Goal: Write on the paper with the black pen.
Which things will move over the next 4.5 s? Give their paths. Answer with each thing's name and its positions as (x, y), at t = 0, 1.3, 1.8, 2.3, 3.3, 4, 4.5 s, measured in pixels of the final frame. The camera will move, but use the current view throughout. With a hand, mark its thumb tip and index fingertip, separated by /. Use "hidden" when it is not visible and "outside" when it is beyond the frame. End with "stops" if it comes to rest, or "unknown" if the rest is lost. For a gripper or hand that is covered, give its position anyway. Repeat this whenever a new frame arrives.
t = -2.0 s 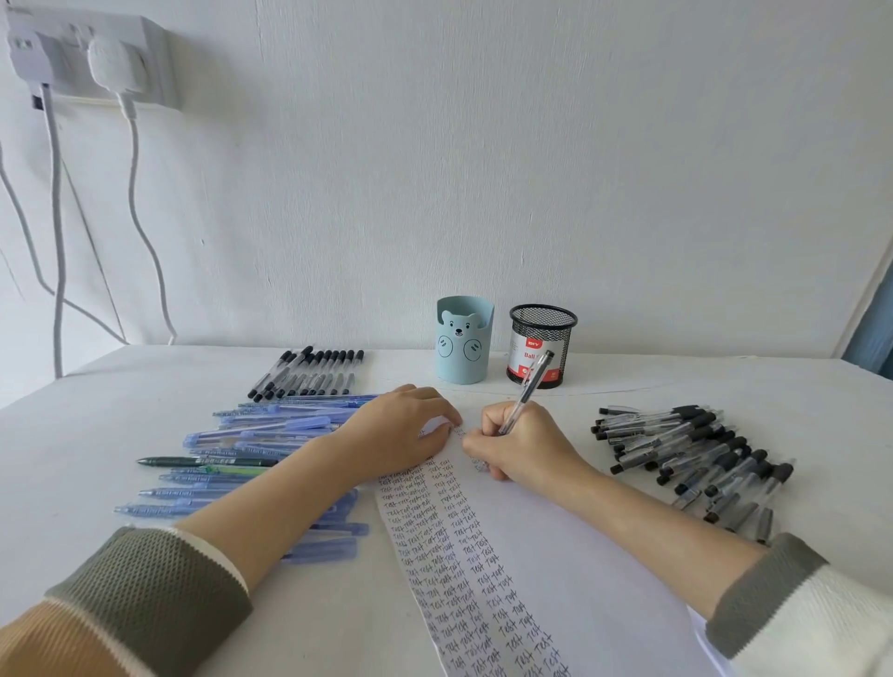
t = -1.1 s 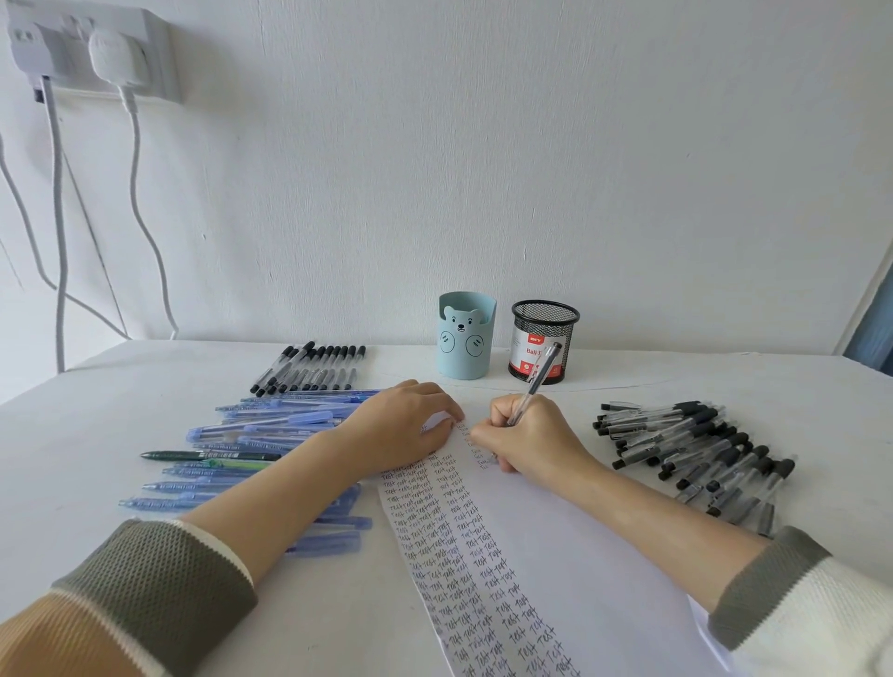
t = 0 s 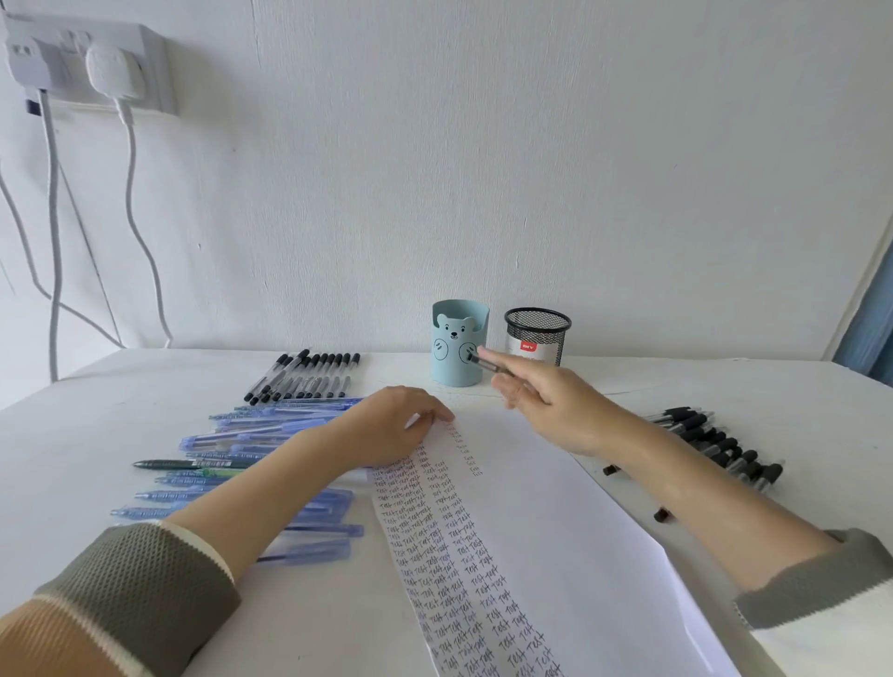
clear black gel pen: (502, 371) (457, 346) hidden hidden hidden hidden hidden
clear black gel pen: hidden hidden (563, 385) (534, 378) (527, 399) stops
left hand: (428, 417)/(452, 419) (436, 364)/(446, 354) (286, 375)/(290, 384) (291, 372)/(288, 380) (444, 430)/(443, 426) stops
right hand: (496, 376)/(473, 354) (646, 411)/(623, 414) (497, 379)/(508, 387) (491, 369)/(484, 356) (463, 437)/(495, 455) (466, 444)/(497, 461) (467, 446)/(497, 465)

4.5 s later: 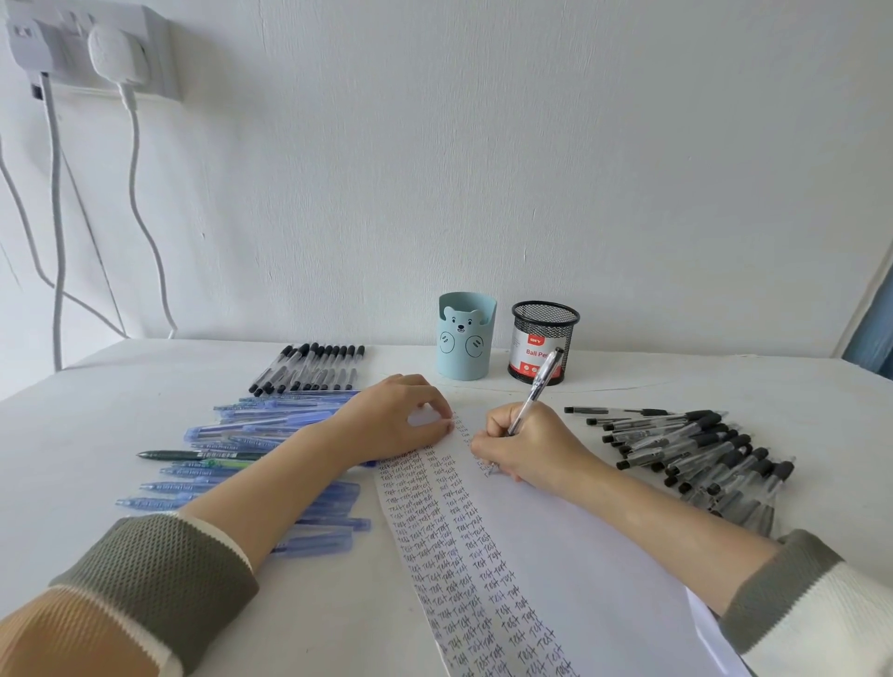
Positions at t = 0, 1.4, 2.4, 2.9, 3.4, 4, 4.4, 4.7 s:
clear black gel pen: (532, 396) (536, 376) (494, 450) (488, 426) (292, 337) hidden hidden hidden
clear black gel pen: (617, 410) (617, 410) (583, 381) (571, 371) (553, 373) (556, 371) (551, 355) (572, 360)
left hand: (450, 423)/(450, 421) (453, 424)/(450, 420) (442, 411)/(452, 415) (479, 427)/(481, 424) (289, 334)/(284, 357) (306, 356)/(296, 367) (315, 359)/(307, 371) (319, 354)/(306, 372)
right hand: (474, 440)/(505, 460) (511, 346)/(508, 367) (541, 386)/(521, 376) (579, 373)/(567, 368) (541, 365)/(532, 356) (514, 373)/(533, 374) (510, 353)/(519, 354) (553, 322)/(505, 353)

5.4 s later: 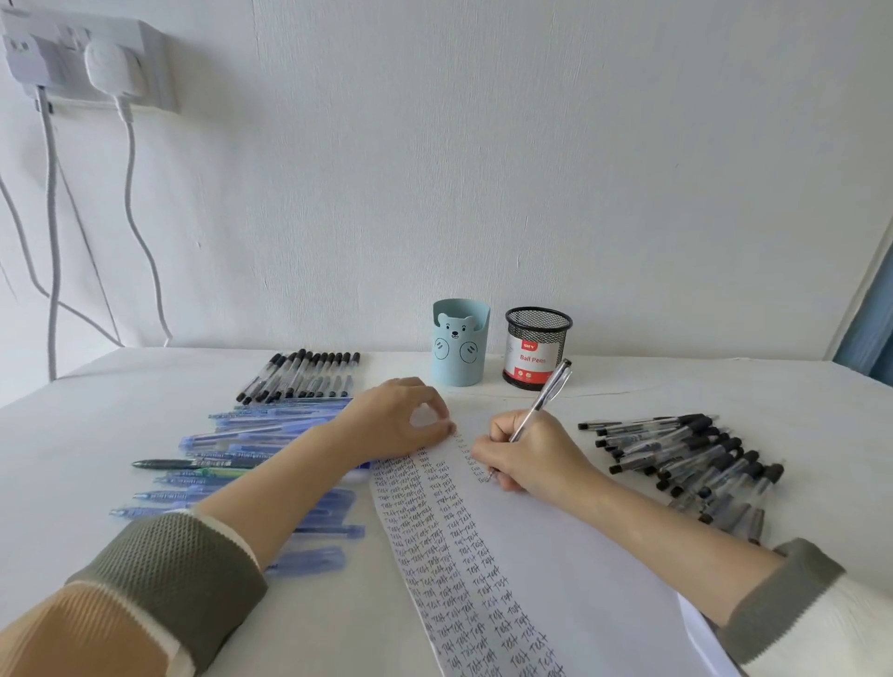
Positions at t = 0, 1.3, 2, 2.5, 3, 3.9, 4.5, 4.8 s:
clear black gel pen: (537, 406) (534, 406) (549, 394) (514, 371) (472, 464) (372, 301) hidden hidden
left hand: (454, 423)/(445, 416) (454, 425)/(446, 417) (452, 424)/(446, 416) (449, 423)/(446, 418) (443, 420)/(446, 418) (371, 317)/(369, 309) (304, 365)/(301, 381) (365, 358)/(360, 366)
right hand: (478, 450)/(499, 469) (480, 453)/(503, 470) (494, 417)/(505, 455) (509, 371)/(489, 375) (467, 464)/(445, 449) (565, 375)/(560, 369) (515, 378)/(525, 379) (538, 327)/(521, 320)

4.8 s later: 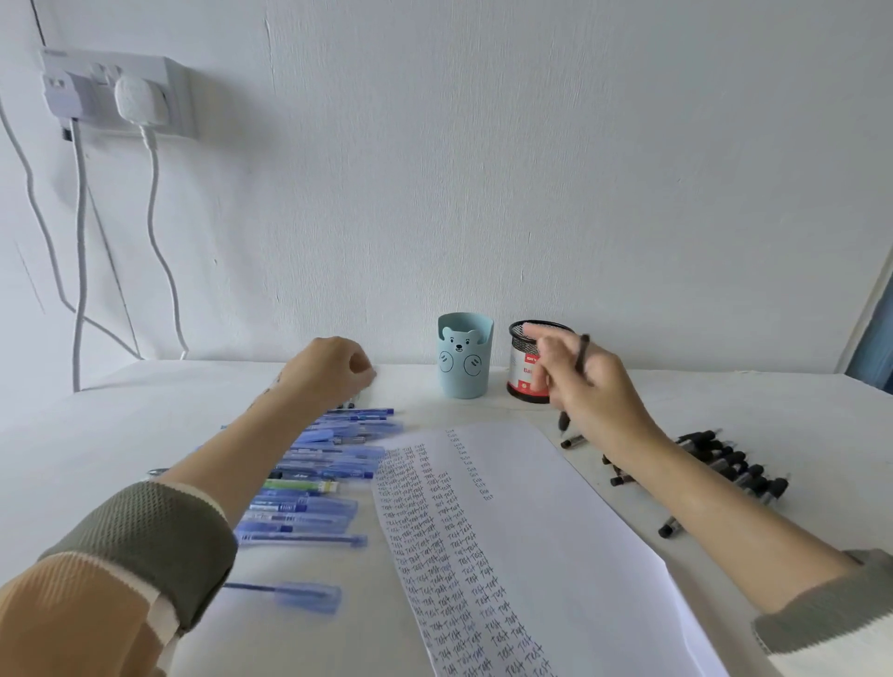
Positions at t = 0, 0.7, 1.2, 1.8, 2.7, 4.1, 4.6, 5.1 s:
clear black gel pen: (573, 380) (518, 393) (551, 431) (534, 428) (536, 427) (540, 402) (497, 418) (500, 465)
left hand: (371, 370)/(366, 378) (443, 428)/(439, 425) (443, 428)/(436, 426) (443, 429)/(437, 426) (442, 429)/(436, 426) (442, 428)/(438, 426) (439, 426)/(436, 428) (488, 464)/(490, 449)
right hand: (537, 341)/(521, 334) (502, 393)/(491, 401) (463, 462)/(494, 464) (478, 467)/(508, 476) (483, 466)/(512, 472) (531, 367)/(509, 383) (501, 419)/(490, 427) (589, 425)/(562, 413)

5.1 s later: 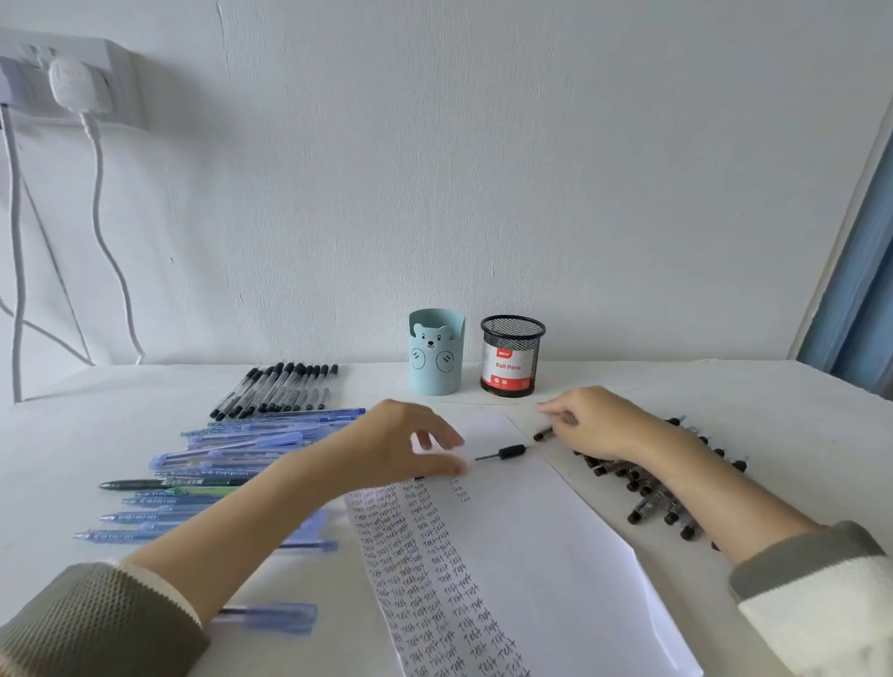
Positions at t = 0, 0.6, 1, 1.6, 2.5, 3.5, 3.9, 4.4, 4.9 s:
clear black gel pen: (472, 461) (252, 357) (242, 371) (227, 393) stops
clear black gel pen: (555, 429) (509, 404) (491, 420) (494, 432) (503, 425) (510, 422) (510, 421) (487, 379) (445, 475)
left hand: (460, 460)/(463, 444) (249, 368)/(250, 376) (235, 382)/(228, 409) (421, 434)/(418, 433) stops
right hand: (560, 417)/(534, 406) (505, 393)/(497, 400) (456, 437)/(479, 411) (455, 428)/(440, 442) (458, 469)/(484, 477) (464, 465)/(490, 472) (465, 465)/(492, 472) (483, 381)/(471, 383) (447, 470)/(419, 448)

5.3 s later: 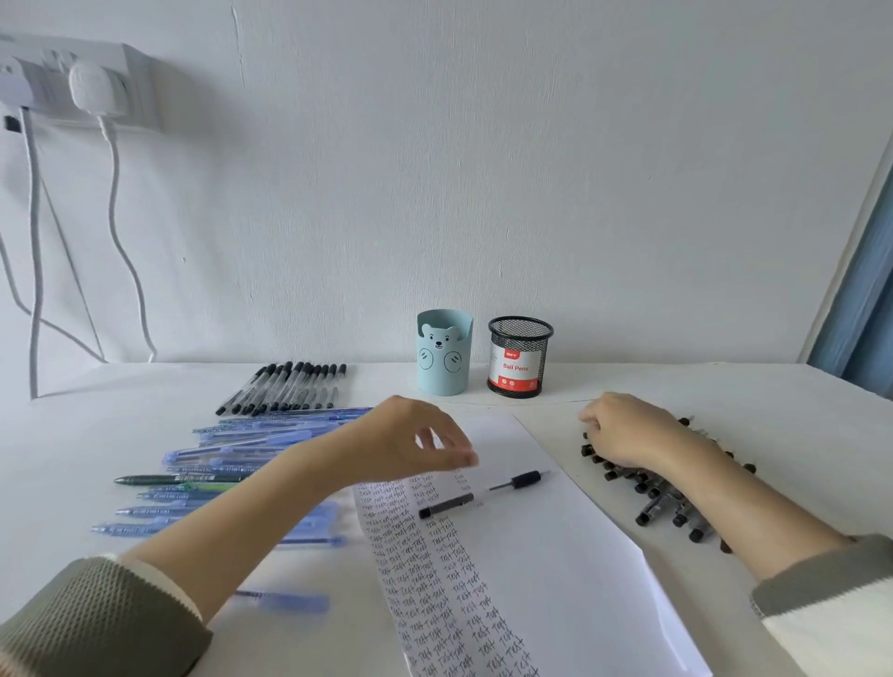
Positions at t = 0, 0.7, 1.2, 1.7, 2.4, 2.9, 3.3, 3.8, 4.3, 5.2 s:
clear black gel pen: (483, 494) (308, 352) (251, 364) (245, 374) (235, 391) stops
clear black gel pen: hidden (563, 400) (533, 415) (542, 382) (529, 425) (527, 428) (526, 427) (527, 427) (527, 426) (476, 469)
left hand: (474, 459)/(472, 452) (310, 352)/(307, 353) (236, 373)/(251, 391) (244, 378)/(238, 398) (424, 439)/(427, 430) stops
right hand: (607, 427)/(599, 445) (521, 401)/(507, 399) (480, 442)/(490, 413) (521, 353)/(492, 354) (468, 470)/(500, 485) (466, 474)/(496, 488) (468, 476)/(500, 489) (471, 475)/(500, 491) (475, 471)/(499, 488) (481, 464)/(456, 433)

